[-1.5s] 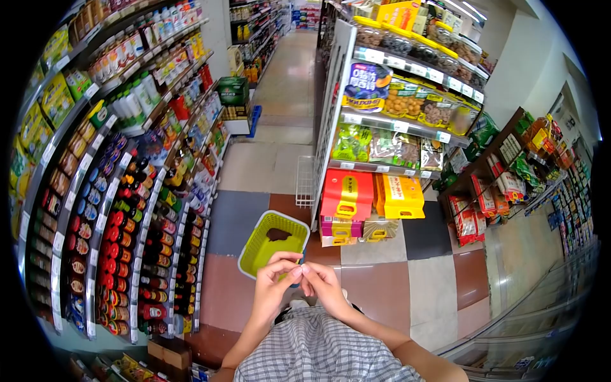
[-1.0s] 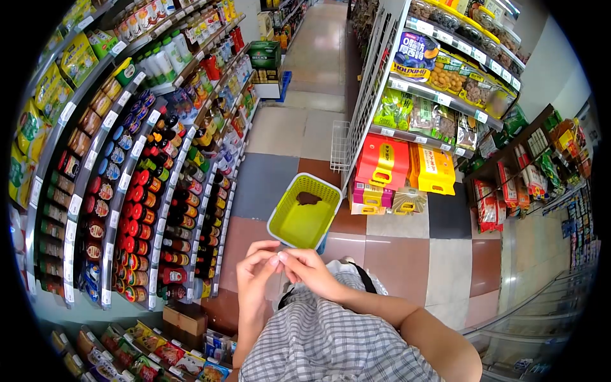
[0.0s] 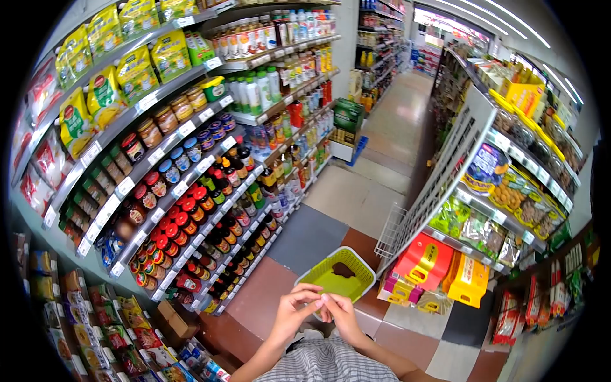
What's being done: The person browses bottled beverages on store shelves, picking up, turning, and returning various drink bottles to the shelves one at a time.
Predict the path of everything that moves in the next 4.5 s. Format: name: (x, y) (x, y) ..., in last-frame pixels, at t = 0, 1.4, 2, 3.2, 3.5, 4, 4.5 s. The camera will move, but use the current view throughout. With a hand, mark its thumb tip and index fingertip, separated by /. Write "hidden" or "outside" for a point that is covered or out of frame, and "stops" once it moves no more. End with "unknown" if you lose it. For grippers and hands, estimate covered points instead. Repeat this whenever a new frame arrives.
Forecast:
left hand: (320, 302)/(323, 299) (218, 193)/(221, 192) (302, 125)/(304, 127) (301, 121)/(295, 110) (296, 124)/(292, 109) stops
right hand: (325, 296)/(315, 306) (221, 190)/(216, 200) (308, 122)/(305, 128) (312, 110)/(313, 108) (298, 105)/(299, 102) (285, 106)/(285, 105) (287, 107)/(286, 107)

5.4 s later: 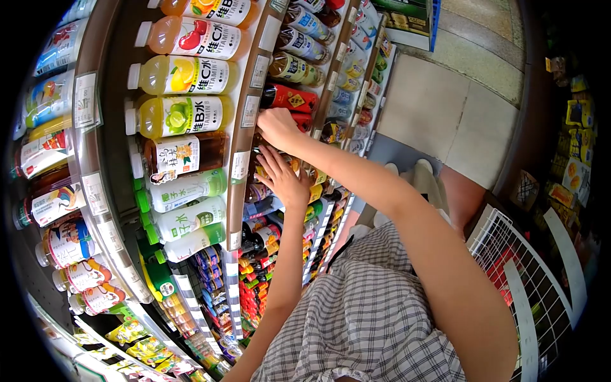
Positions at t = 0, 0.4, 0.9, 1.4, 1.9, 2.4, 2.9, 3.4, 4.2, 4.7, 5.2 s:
red-labeled dark drink bottle: (294, 121) (282, 122) (282, 125) (282, 125) (282, 125) (282, 125) hidden hidden hidden hidden hidden
right hand: (262, 128)/(257, 116) (287, 136)/(276, 115) (291, 142)/(283, 111) (280, 182)/(265, 159) (270, 278)/(243, 258) (281, 326)/(250, 282) (243, 362)/(234, 322) unknown

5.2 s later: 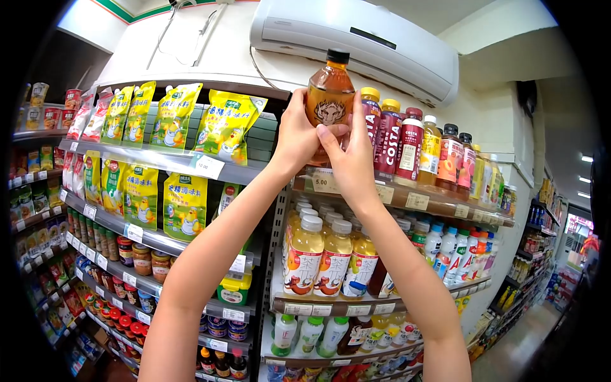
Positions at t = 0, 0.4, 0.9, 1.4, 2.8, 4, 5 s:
gold Predator bottle with black cap: (329, 108) (318, 113) (280, 292) (280, 329) (278, 374) outside outside
left hand: (345, 129)/(317, 96) (335, 150)/(304, 100) (250, 302)/(276, 275) (254, 330)/(281, 319) outside/(276, 357) outside/(307, 379) outside/(302, 369)
right hand: (320, 127)/(356, 96) (319, 162)/(357, 100) (254, 360)/(320, 315) (269, 377)/(308, 345) outside/(292, 361) (303, 366)/(303, 349) (308, 375)/(302, 354)

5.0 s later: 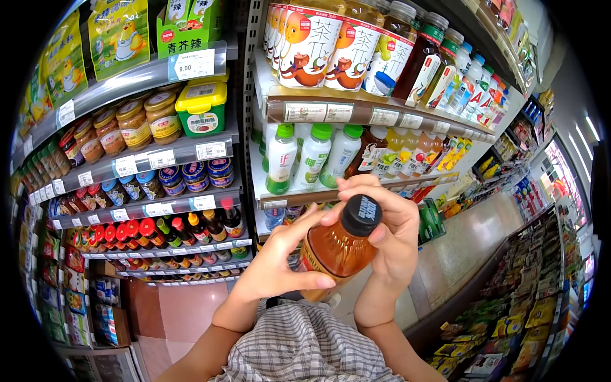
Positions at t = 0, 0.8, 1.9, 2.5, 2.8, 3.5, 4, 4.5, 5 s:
gold Predator bottle with black cap: (336, 248) (347, 241) (343, 236) (344, 219) (383, 224) (384, 178) hidden hidden hidden
left hand: (335, 287)/(332, 217) (360, 282)/(353, 213) (354, 266)/(329, 203) (360, 257)/(324, 192) (356, 258)/(391, 208) (408, 228)/(382, 163) unknown
right hand: (372, 235)/(342, 190) (379, 206)/(367, 175) (363, 209)/(355, 175) (359, 207)/(366, 176) (485, 218)/(424, 165) (490, 103)/(440, 52) unknown

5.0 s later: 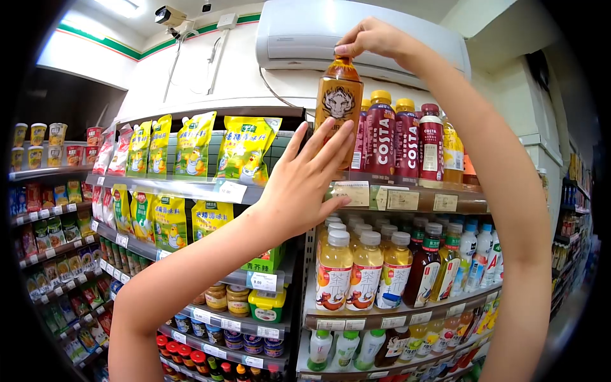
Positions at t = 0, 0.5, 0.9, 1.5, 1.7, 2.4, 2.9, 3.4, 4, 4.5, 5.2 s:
gold Predator bottle with black cap: (338, 110) (350, 130) (347, 133) (341, 135) (339, 134) (340, 138) (355, 133) stops
maroon Costa bottle with yellow cap: (379, 134) (379, 134) (379, 134) (379, 134) (379, 134) (379, 134) (379, 134) (379, 136) (383, 131) (394, 146) (439, 227)
left hand: (349, 198)/(348, 135) (358, 205)/(356, 145) (331, 151)/(314, 116) (320, 144)/(317, 143) (320, 144)/(316, 143) (321, 143)/(318, 146) (315, 129)/(307, 128) (371, 158)/(379, 125) (376, 170)/(365, 124) (393, 169)/(378, 129) (429, 254)/(421, 217)
right hand: (333, 52)/(336, 51) (336, 73)/(336, 72) (335, 82)/(339, 81) (329, 88)/(335, 83) (327, 88)/(331, 83) (328, 87)/(335, 83) (341, 77)/(350, 71) (368, 98)/(379, 92) (372, 90)/(375, 71) (398, 144)/(422, 106) (475, 224)/(497, 160)

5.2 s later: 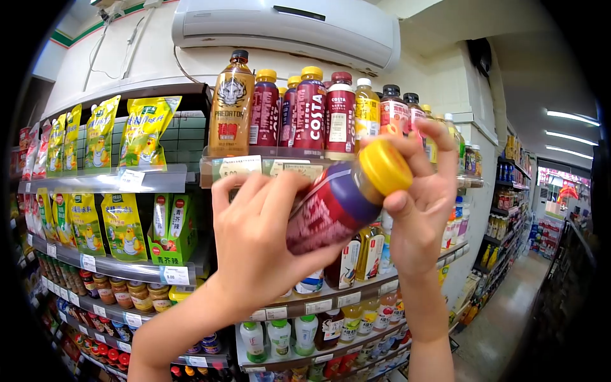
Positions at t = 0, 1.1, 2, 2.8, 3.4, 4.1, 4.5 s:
maroon Costa bottle with yellow cap: (339, 203) (309, 332) (321, 355) (319, 355) (318, 324) (321, 329) (322, 329)
left hand: (330, 237)/(310, 192) (318, 353)/(288, 330) (333, 369)/(299, 347) (332, 367)/(298, 347) (319, 356)/(307, 339) (317, 362)/(308, 343) (315, 365)/(307, 345)
right hand: (380, 198)/(414, 120) (321, 328)/(311, 290) (350, 317)/(297, 308) (344, 315)/(294, 304) (333, 278)/(309, 274) (335, 265)/(303, 272) (336, 265)/(304, 272)

